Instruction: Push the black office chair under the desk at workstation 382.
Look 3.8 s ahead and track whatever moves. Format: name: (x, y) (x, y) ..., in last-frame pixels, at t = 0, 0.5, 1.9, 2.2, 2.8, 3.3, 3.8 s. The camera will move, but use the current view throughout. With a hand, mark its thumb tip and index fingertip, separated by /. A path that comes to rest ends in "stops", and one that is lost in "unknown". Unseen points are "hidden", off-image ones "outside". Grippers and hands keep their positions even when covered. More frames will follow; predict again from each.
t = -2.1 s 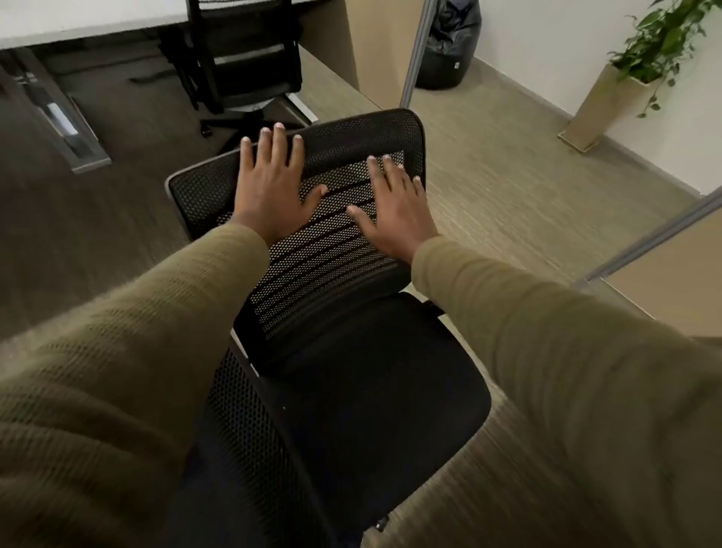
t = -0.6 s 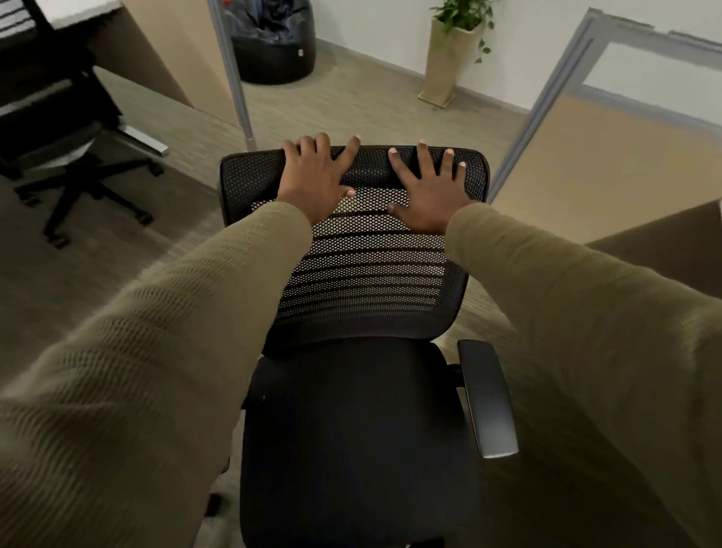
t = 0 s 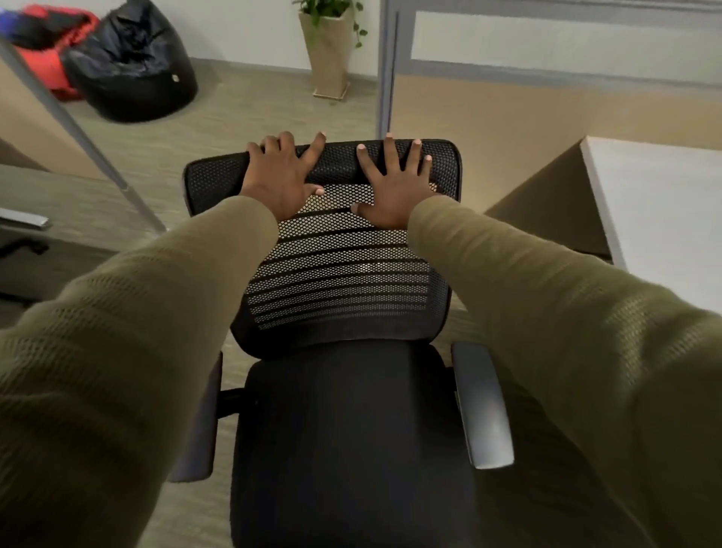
black mesh-back office chair: (344, 345) (373, 317) (287, 390) (290, 402) (306, 379) (362, 362) (441, 328)
left hand: (323, 183)/(318, 130) (340, 172)/(325, 125) (149, 281)/(199, 240) (156, 264)/(216, 239) (161, 283)/(211, 243) (256, 266)/(291, 232) (407, 216)/(415, 193)
right hand: (351, 204)/(365, 144) (355, 162)/(369, 127) (93, 239)/(196, 242) (112, 307)/(205, 327) (138, 448)/(184, 503) (286, 405)/(312, 452) (465, 321)/(484, 364)

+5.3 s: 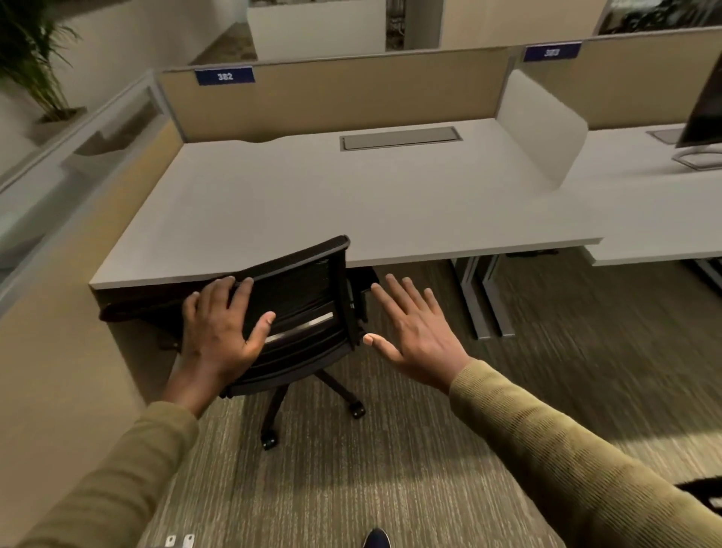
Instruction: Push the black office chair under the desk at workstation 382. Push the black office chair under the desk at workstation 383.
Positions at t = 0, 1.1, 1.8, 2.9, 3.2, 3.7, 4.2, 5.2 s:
black mesh-back office chair: (276, 328) (290, 322) stops
black mesh-back office chair: (702, 495) (702, 495) outside outside outside outside outside (699, 318)
left hand: (266, 314)/(243, 285) outside outside outside outside outside outside outside
right hand: (366, 332)/(378, 282) outside outside outside outside outside outside outside

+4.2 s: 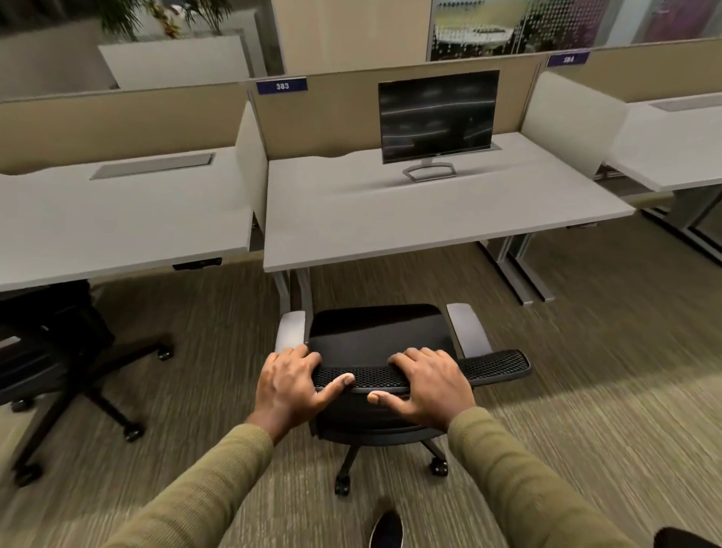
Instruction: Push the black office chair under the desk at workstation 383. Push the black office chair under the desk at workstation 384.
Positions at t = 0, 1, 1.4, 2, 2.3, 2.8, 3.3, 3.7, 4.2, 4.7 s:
black mesh-back office chair: (381, 379) (376, 309) (384, 306) (369, 294) stops
black mesh-back office chair: (683, 539) (683, 539) (683, 539) (683, 539) (683, 539) (683, 539) hidden hidden outside outside
left hand: (349, 374)/(314, 377) (362, 252)/(333, 264) (364, 254)/(344, 257) (477, 411)/(454, 364) outside/(570, 482) outside unknown
right hand: (370, 392)/(395, 367) (396, 282)/(411, 249) (413, 309)/(429, 274) (500, 486)/(526, 414) outside/(659, 544) outside unknown

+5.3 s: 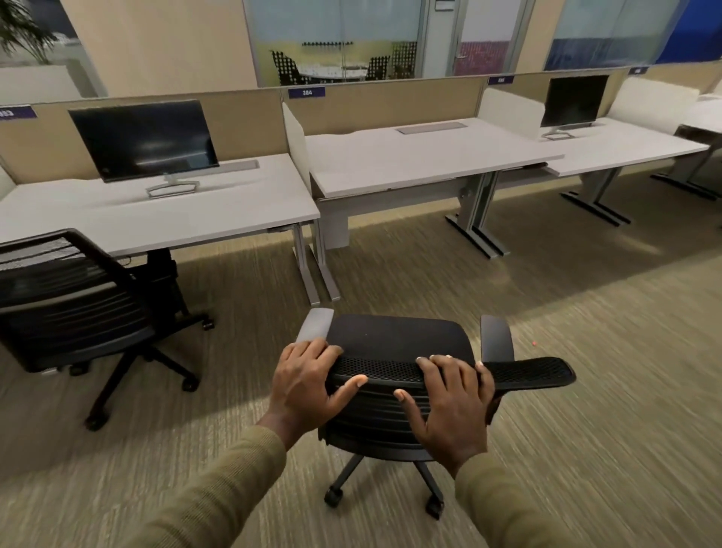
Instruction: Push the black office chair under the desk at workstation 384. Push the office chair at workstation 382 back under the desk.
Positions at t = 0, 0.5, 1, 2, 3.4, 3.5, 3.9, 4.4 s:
black mesh-back office chair: (395, 390) (428, 343) (454, 293) (429, 242) (408, 228) (411, 222) stops
left hand: (363, 368)/(341, 352) (450, 289)/(423, 286) (474, 223)/(452, 226) (453, 173)/(431, 173) (429, 176)/(410, 153) (424, 179)/(406, 157) (380, 198)/(360, 182) (266, 234)/(234, 222)
right hand: (407, 385)/(426, 360) (476, 296)/(490, 282) (493, 226)/(502, 218) (461, 166)/(462, 166) (432, 164)/(436, 151) (426, 168)/(432, 150) (376, 193)/(381, 173) (271, 229)/(269, 209)

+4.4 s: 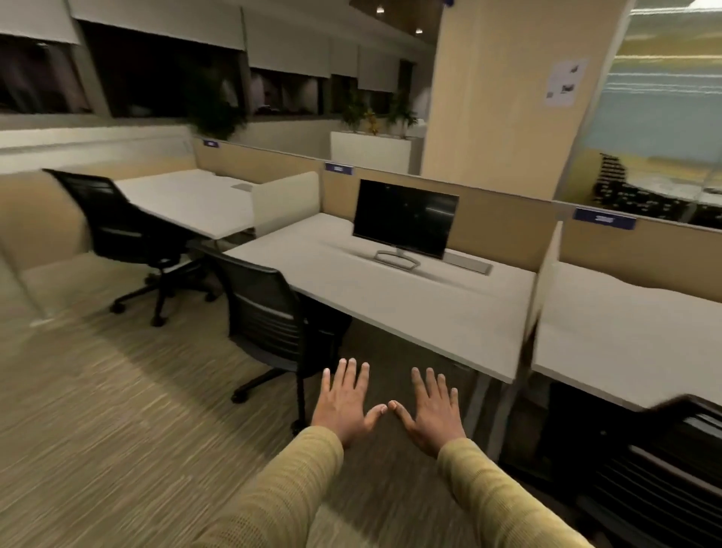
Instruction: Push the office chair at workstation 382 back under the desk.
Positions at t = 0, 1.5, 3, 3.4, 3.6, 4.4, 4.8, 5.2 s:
black mesh-back office chair: (135, 235) (135, 235) (135, 235) (135, 235) (135, 235) (135, 235) (123, 233) (113, 231)
left hand: (375, 401)/(354, 360) outside outside outside outside (32, 176)/(29, 172) (57, 169)/(62, 172) (46, 174)/(54, 180)
right hand: (384, 398)/(409, 366) outside outside outside/(2, 207) outside/(5, 196) (27, 169)/(45, 163) (60, 170)/(81, 174) (56, 175)/(81, 184)

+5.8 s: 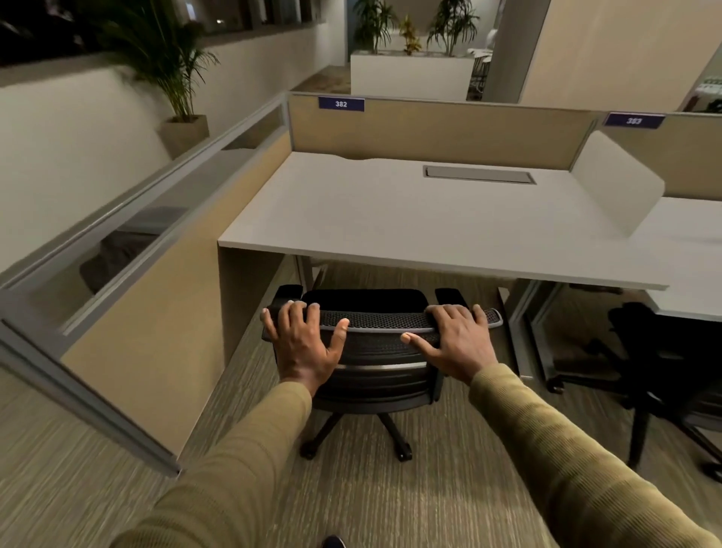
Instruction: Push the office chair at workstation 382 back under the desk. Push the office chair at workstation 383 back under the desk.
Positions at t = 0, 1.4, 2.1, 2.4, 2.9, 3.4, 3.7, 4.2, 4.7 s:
black mesh-back office chair: (367, 356) (425, 341) (432, 314) (427, 312) (404, 305) stops
black mesh-back office chair: (666, 362) (666, 362) (666, 362) (666, 362) (666, 362) (666, 362) (666, 362) outside outside
left hand: (343, 324)/(318, 320) (443, 287)/(411, 279) (444, 245)/(418, 238) (445, 243)/(418, 232) (617, 297)/(593, 257) outside outside outside outside
right hand: (408, 336)/(428, 318) (498, 318)/(522, 267) (490, 277)/(516, 233) (499, 275)/(519, 230) (625, 307)/(646, 265) outside outside outside outside

